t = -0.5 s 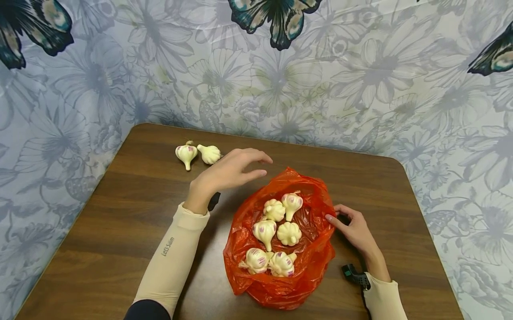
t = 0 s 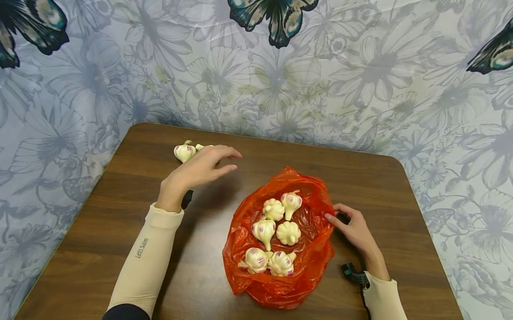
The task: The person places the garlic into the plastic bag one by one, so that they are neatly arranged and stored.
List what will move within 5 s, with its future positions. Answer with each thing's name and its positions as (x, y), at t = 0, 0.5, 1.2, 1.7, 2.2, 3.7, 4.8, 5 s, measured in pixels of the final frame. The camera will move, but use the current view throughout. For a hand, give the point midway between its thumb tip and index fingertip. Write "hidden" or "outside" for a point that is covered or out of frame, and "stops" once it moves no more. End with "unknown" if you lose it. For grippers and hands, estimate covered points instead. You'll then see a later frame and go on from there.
purple-streaked garlic bulb: (184, 153) (184, 153) (186, 148) (185, 153) (185, 153) (187, 143) (208, 146) (213, 148)
left hand: (238, 163) (202, 151) (191, 142) (192, 151) (192, 151) (195, 141) (218, 146) (224, 149)

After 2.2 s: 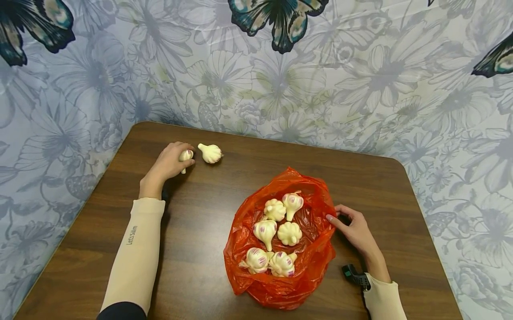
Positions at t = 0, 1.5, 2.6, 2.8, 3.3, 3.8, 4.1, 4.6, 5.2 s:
purple-streaked garlic bulb: (185, 157) (187, 148) (209, 152) (214, 155) (227, 160) (237, 168) (238, 169) (249, 182) (257, 194)
left hand: (192, 156) (195, 146) (219, 152) (225, 155) (238, 162) (248, 171) (250, 172) (262, 186) (270, 197)

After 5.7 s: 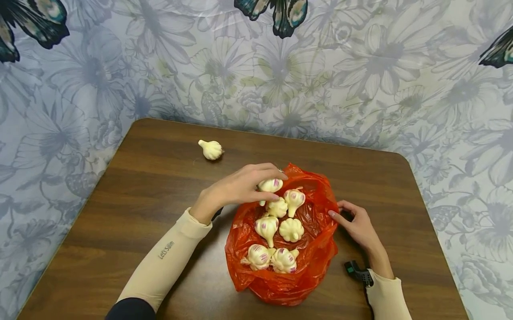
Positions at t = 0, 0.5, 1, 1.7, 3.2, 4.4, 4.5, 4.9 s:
purple-streaked garlic bulb: (270, 186) (298, 194) (319, 201) (316, 209) (313, 217) (310, 211) stops
left hand: (284, 191) (312, 201) (332, 209) (327, 214) (322, 217) (293, 177) (288, 173) (270, 165)
right hand: (332, 213) (332, 213) (331, 213) (331, 213) (331, 209) (325, 202) stops

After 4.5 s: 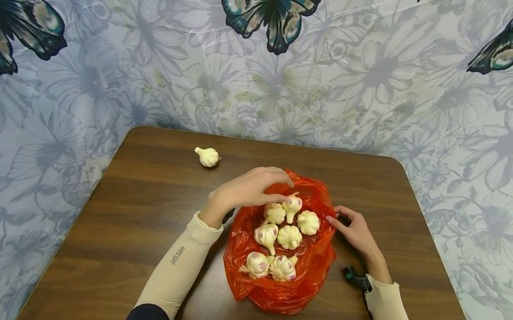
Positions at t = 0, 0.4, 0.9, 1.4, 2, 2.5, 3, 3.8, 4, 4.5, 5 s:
cream-white garlic bulb: (208, 157) (208, 157) (208, 157) (208, 157) (208, 157) (208, 157) (214, 167) (212, 175) (210, 175) (200, 167) (208, 161)
left hand: (290, 195) (270, 187) (248, 185) (218, 178) (202, 169) (210, 164) (216, 168) (215, 175) (213, 174) (204, 166) (212, 162)

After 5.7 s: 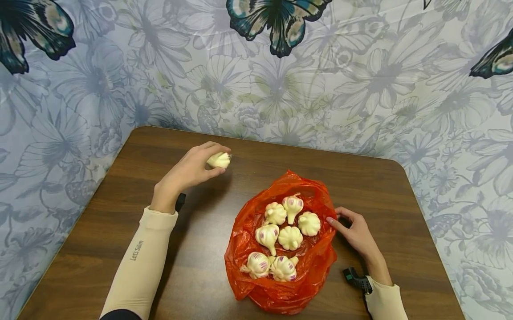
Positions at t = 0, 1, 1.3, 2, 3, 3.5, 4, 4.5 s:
cream-white garlic bulb: (220, 160) (256, 189) (261, 197) (286, 229) (322, 259) (318, 251) (310, 258) (311, 261)
left hand: (226, 161) (263, 191) (269, 201) (294, 235) (331, 264) (325, 256) (315, 262) (317, 265)

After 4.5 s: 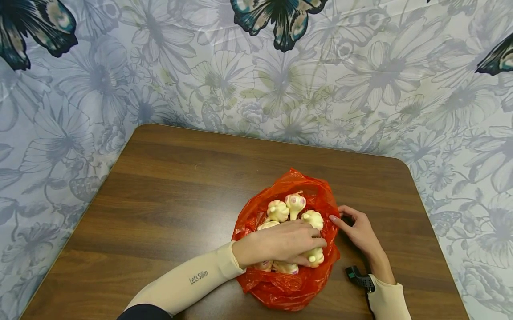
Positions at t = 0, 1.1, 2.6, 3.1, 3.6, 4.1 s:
left hand: (319, 259) (309, 219) (253, 184) (213, 180) (200, 178) (189, 175)

